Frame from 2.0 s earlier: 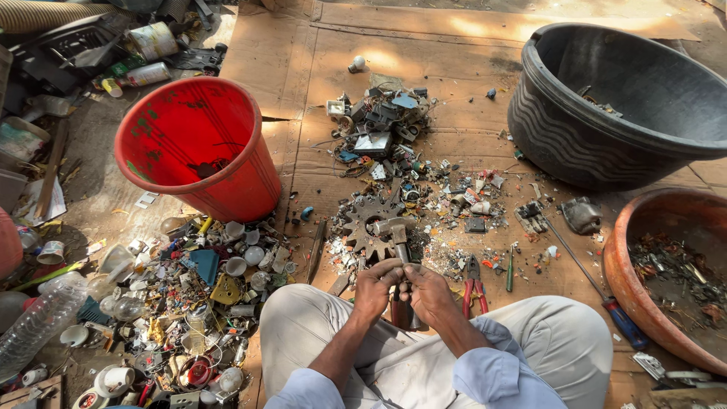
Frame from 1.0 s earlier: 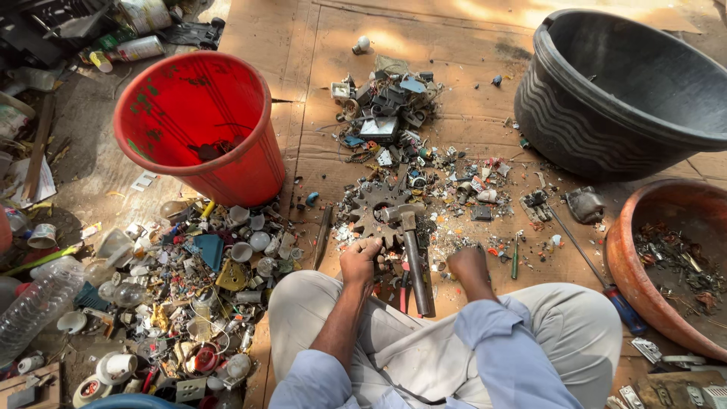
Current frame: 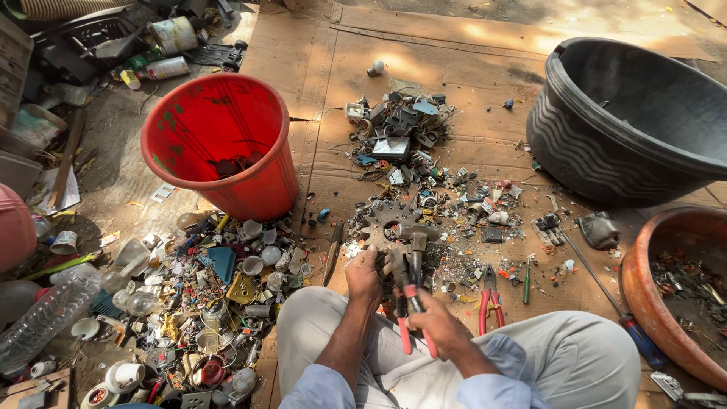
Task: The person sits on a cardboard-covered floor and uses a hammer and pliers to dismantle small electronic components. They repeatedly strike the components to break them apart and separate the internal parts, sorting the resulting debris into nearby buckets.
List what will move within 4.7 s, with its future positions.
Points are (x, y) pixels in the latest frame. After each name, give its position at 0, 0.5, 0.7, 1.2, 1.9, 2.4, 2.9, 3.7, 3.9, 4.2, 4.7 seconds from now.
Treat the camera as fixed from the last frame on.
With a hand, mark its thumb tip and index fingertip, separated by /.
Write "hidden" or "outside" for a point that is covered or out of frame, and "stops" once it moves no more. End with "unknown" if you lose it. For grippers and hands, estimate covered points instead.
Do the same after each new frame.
pliers with red and black handles: (409, 299) (405, 298) (403, 296) (401, 298) (399, 294) (407, 289) (412, 288) (413, 289) (421, 286) (421, 286) (409, 295)
left hand: (372, 245)/(381, 251) (373, 250)/(379, 259) (371, 249)/(376, 255) (364, 249)/(383, 252) (359, 244)/(373, 249) (375, 253)/(381, 242) (378, 257)/(380, 240) (393, 257)/(402, 242) (388, 260)/(396, 246) (374, 247)/(392, 244) (376, 245)/(392, 240)
right hand: (407, 320)/(394, 291) (400, 316)/(396, 292) (399, 317)/(397, 296) (400, 318)/(393, 293) (403, 316)/(403, 287) (408, 310)/(408, 284) (409, 309)/(411, 287) (415, 314)/(416, 293) (417, 306)/(416, 283) (417, 307)/(419, 286) (407, 319)/(405, 300)

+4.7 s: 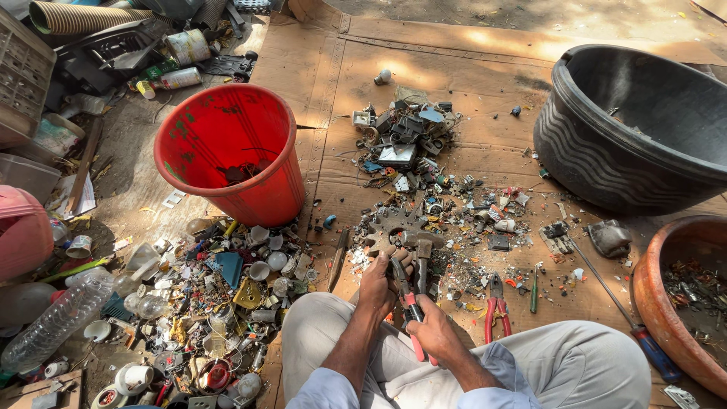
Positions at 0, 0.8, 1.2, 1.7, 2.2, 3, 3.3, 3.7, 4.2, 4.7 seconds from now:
pliers with red and black handles: (411, 303) (408, 301) (405, 303) (418, 295) (481, 300) (450, 307) (439, 309) (476, 285) (442, 285) (442, 285)
left hand: (380, 253)/(396, 247) (377, 253)/(399, 251) (371, 258)/(393, 258) (373, 253)/(391, 248) (383, 247)/(388, 254) (558, 236)/(560, 238) (390, 246)/(385, 255) (360, 257)/(362, 261) (379, 248)/(384, 249) (382, 248)/(386, 249)
right hand: (411, 326)/(409, 307) (407, 320)/(409, 298) (402, 324)/(400, 307) (421, 320)/(421, 296) (458, 310)/(459, 296) (449, 296)/(448, 291) (431, 300)/(434, 295) (459, 290)/(461, 296) (453, 237)/(452, 240) (454, 207)/(455, 210)

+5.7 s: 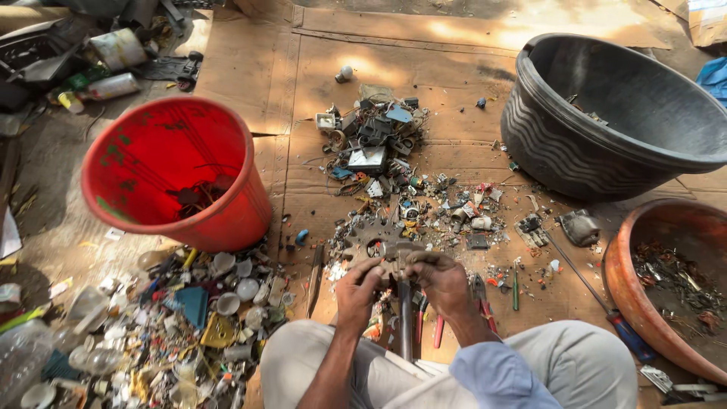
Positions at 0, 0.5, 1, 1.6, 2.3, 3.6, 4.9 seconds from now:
small metal and plastic component: (398, 269) (406, 299) (318, 280) (323, 279) (385, 290) stops
left hand: (379, 272)/(381, 263) (405, 308)/(407, 297) (305, 271)/(300, 263) (314, 270)/(312, 261) (381, 295)/(390, 287) (381, 293)/(387, 288) (382, 291)/(394, 288)
right hand: (421, 266)/(416, 257) (416, 298)/(410, 287) (371, 301)/(366, 289) (363, 296)/(353, 283) (390, 304)/(396, 275) (394, 305)/(403, 267) (395, 303)/(394, 295)

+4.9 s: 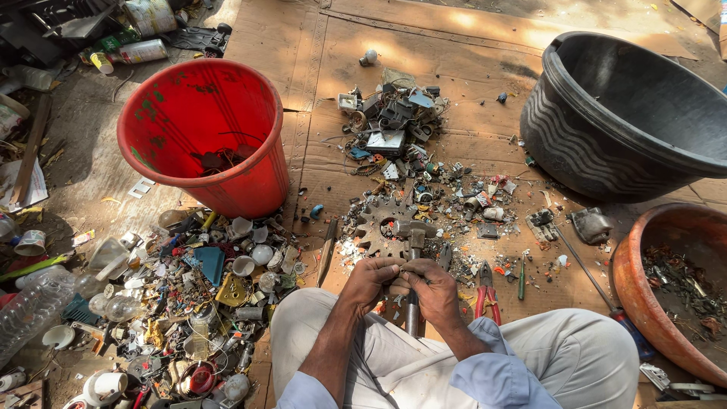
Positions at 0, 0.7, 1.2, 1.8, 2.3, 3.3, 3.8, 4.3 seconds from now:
metal hammer: (415, 259) (415, 259) (415, 259) (414, 263) (409, 250) (402, 243) stops
small metal and plastic component: (401, 269) (405, 265) (398, 259) (361, 239) stops
left hand: (396, 266)/(407, 264) (395, 264)/(404, 264) (389, 259)/(393, 253) (362, 242)/(360, 234) (369, 247)/(366, 239) stops
right hand: (407, 278)/(406, 270) (413, 271)/(410, 260) (415, 269)/(418, 253) (401, 268)/(401, 272) (405, 265)/(409, 259) (402, 254)/(410, 238) (399, 265)/(406, 256) (403, 266)/(409, 259)

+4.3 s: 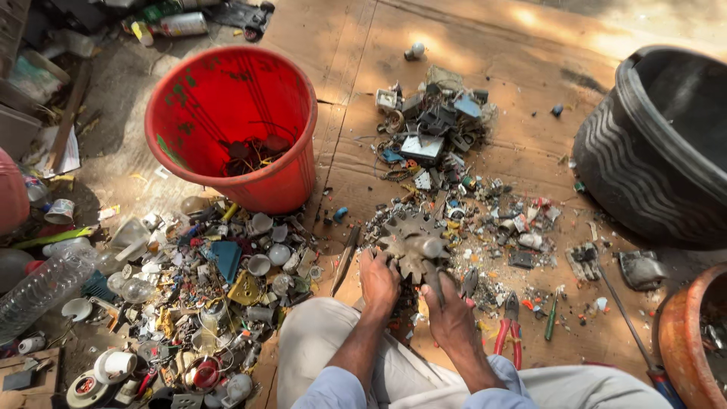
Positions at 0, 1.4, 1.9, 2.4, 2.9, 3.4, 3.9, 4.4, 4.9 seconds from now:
left hand: (391, 261)/(389, 257) (393, 265)/(388, 259) (393, 266)/(388, 259) (394, 263)/(389, 258) (393, 261)/(388, 256) (389, 257)/(390, 257) (392, 261)/(396, 257) (374, 249)/(376, 241) (389, 253)/(392, 244)
right hand: (428, 292)/(434, 284) (423, 288)/(433, 272) (422, 288)/(431, 275) (421, 283)/(430, 270) (426, 286)/(438, 271) (431, 285)/(432, 293) (426, 282)/(438, 280) (402, 273)/(405, 260) (427, 269)/(429, 267)

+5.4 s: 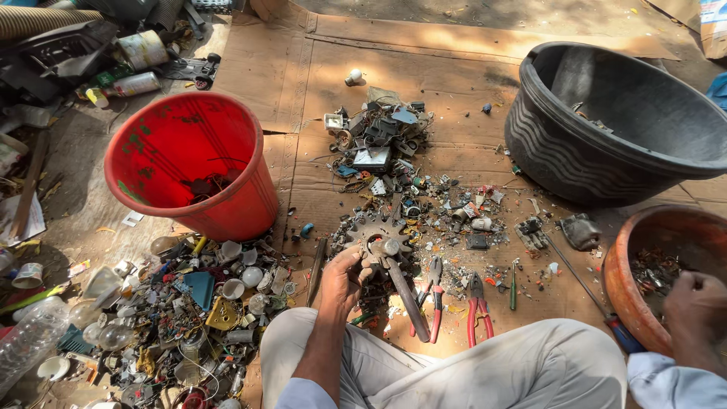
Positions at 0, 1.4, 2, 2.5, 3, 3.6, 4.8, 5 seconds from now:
metal hammer: (399, 282) (387, 273) (382, 273) (396, 270) (395, 272) (382, 275) (399, 288) (399, 288)
small metal and plastic component: (358, 268) (357, 259) (353, 260) (354, 255) (350, 259) (355, 267) (389, 285) (391, 288)
left hand: (356, 254)/(360, 246) (354, 266)/(346, 242) (354, 271)/(344, 244) (362, 267)/(358, 254) (349, 256)/(348, 254) (353, 266)/(351, 264) (382, 286)/(390, 290) (379, 289)/(385, 289)
right hand: (645, 287)/(646, 295) (378, 283)/(388, 279) (377, 281)/(384, 280) (386, 275)/(392, 277) (386, 279)/(393, 283) (376, 284)/(385, 280) (396, 281)/(390, 282) (401, 285)/(395, 282)

